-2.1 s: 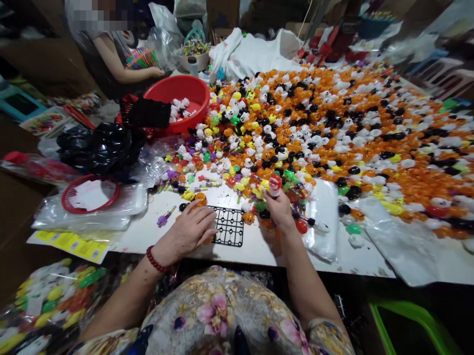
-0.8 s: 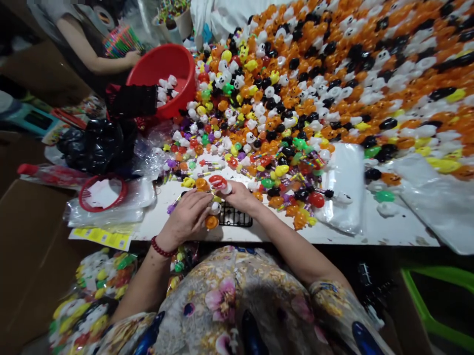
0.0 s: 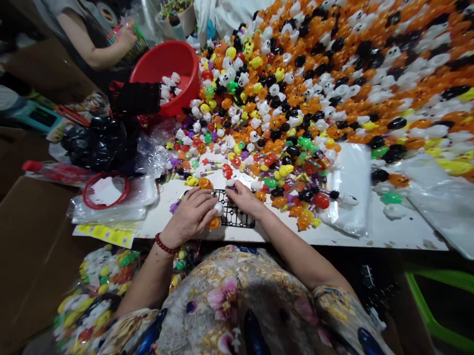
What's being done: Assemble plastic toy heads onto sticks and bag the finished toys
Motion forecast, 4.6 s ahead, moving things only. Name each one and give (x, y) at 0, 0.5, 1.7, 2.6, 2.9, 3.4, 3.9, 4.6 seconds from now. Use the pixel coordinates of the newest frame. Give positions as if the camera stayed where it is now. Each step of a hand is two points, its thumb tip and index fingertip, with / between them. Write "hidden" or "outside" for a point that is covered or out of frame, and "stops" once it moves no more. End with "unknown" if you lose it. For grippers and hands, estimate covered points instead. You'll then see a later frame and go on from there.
left hand: (214, 209)/(220, 202) (215, 209)/(220, 203) (216, 209)/(221, 198) (222, 211)/(225, 191) stops
right hand: (223, 191)/(224, 191) (226, 197)/(224, 197) (222, 198)/(220, 199) (223, 200)/(217, 198) (251, 169)/(249, 171) (228, 178)/(228, 178) (214, 180)/(211, 186) (256, 159)/(253, 159)

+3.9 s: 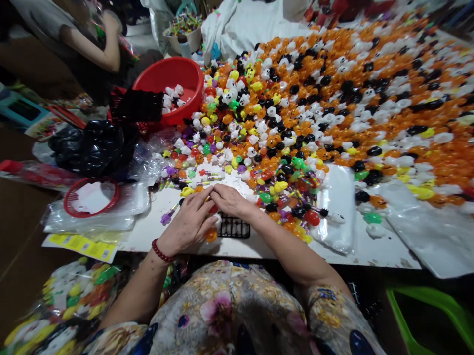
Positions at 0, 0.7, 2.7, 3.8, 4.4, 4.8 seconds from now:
black plastic grid rack: (233, 226) (233, 226) (227, 228) (225, 214) stops
black toy head on stick: hidden hidden hidden (291, 215) (236, 226) (226, 226)
left hand: (213, 215)/(219, 203) (214, 214)/(218, 204) (224, 207)/(223, 199) (228, 248)/(230, 230) (222, 240)/(223, 226) (220, 239)/(223, 225)
right hand: (211, 192)/(207, 198) (253, 174)/(249, 174) (213, 205)/(211, 204) (281, 210)/(286, 205) (234, 229)/(236, 223) (233, 226)/(231, 229)

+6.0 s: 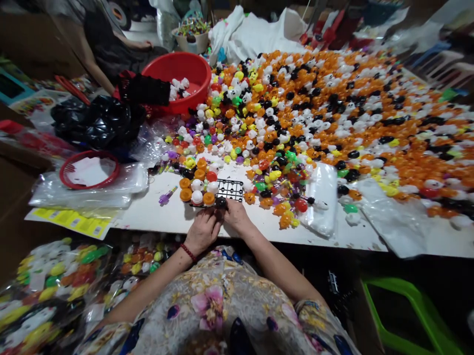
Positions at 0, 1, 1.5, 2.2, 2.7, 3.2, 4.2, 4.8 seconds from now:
black plastic grid rack: (225, 190) (225, 195) (227, 190) (231, 186) (227, 194) (227, 194) (229, 192) (234, 181)
yellow toy head on stick: hidden hidden hidden hidden hidden hidden (239, 178) (227, 185)
left hand: (218, 221)/(221, 213) (217, 223)/(221, 215) (216, 209)/(225, 192) (224, 205)/(230, 189) (227, 202)/(223, 194) (228, 205)/(225, 195) (220, 207)/(228, 194) (219, 207)/(229, 191)
right hand: (221, 210)/(216, 208) (252, 190)/(248, 189) (230, 192)/(229, 193) (221, 192)/(215, 197) unknown

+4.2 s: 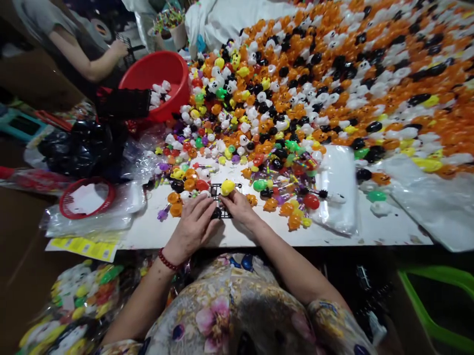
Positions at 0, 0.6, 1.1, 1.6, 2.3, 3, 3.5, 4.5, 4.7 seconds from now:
black plastic grid rack: (221, 202) (223, 190) (224, 191) (225, 192) (221, 205) stops
yellow toy head on stick: (227, 186) (217, 195) hidden hidden (214, 201) stops
left hand: (214, 218)/(220, 203) (213, 219)/(220, 201) (219, 213)/(224, 192) (221, 212)/(225, 197) (215, 206)/(219, 193) (199, 200)/(209, 185) (212, 206)/(219, 185) stops
right hand: (219, 197)/(220, 195) (222, 206)/(216, 200) (217, 207)/(213, 204) (214, 210)/(208, 206) (252, 177)/(255, 167) (224, 187)/(224, 187) (216, 187)/(210, 178) (220, 188)/(220, 183) (215, 194)/(214, 190)

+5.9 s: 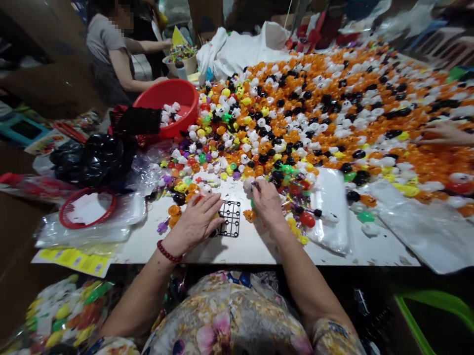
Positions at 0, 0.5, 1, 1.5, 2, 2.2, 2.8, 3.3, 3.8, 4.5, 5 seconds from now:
black toy head on stick: hidden hidden hidden hidden hidden hidden (232, 207) (227, 207) (235, 201) (222, 190) (220, 196)
left hand: (220, 218)/(224, 204) (215, 217)/(223, 199) (171, 204)/(188, 180) (221, 213)/(223, 192) (219, 212)/(221, 197) (218, 213)/(222, 200) (218, 214)/(221, 198) (219, 214)/(221, 198) (216, 214)/(222, 199) (215, 213)/(222, 196) (215, 210)/(222, 192)
right hand: (254, 189)/(250, 187) (221, 191)/(222, 191) (214, 190)/(217, 195) (218, 187)/(210, 192) (277, 205)/(270, 205) (281, 207)/(276, 209) (243, 208)/(239, 210) (239, 209)/(237, 209) (226, 205)/(227, 201) (222, 200)/(218, 197) (220, 203)/(214, 200)

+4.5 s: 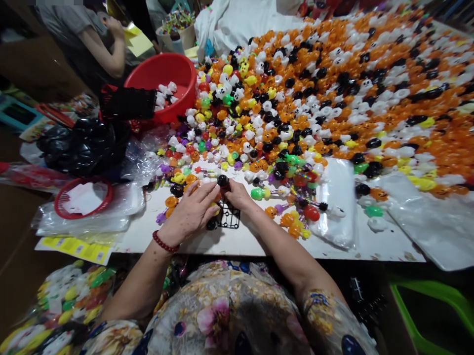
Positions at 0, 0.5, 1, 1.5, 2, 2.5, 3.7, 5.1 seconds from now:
black plastic grid rack: (226, 213) (226, 215) (224, 212) (222, 209) (224, 206) (224, 210) (224, 203) (227, 216)
green toy head on stick: (256, 193) (256, 193) (256, 193) (233, 215) (226, 219) (220, 228) stops
orange toy head on stick: hidden hidden (257, 211) (257, 211) (257, 211) hidden (225, 205) (223, 208)
left hand: (215, 206)/(223, 188) (215, 202)/(222, 183) (236, 258)/(242, 247) (223, 239)/(229, 226) (223, 239)/(230, 227) (222, 239)/(229, 226) (223, 237)/(228, 225) (221, 239)/(226, 228)
right hand: (223, 191)/(219, 188) (220, 194)/(214, 191) (280, 197)/(273, 198) (225, 223)/(225, 223) (227, 223)/(225, 223) (251, 218)/(244, 211) (228, 214)/(221, 213) (231, 207)/(226, 204)

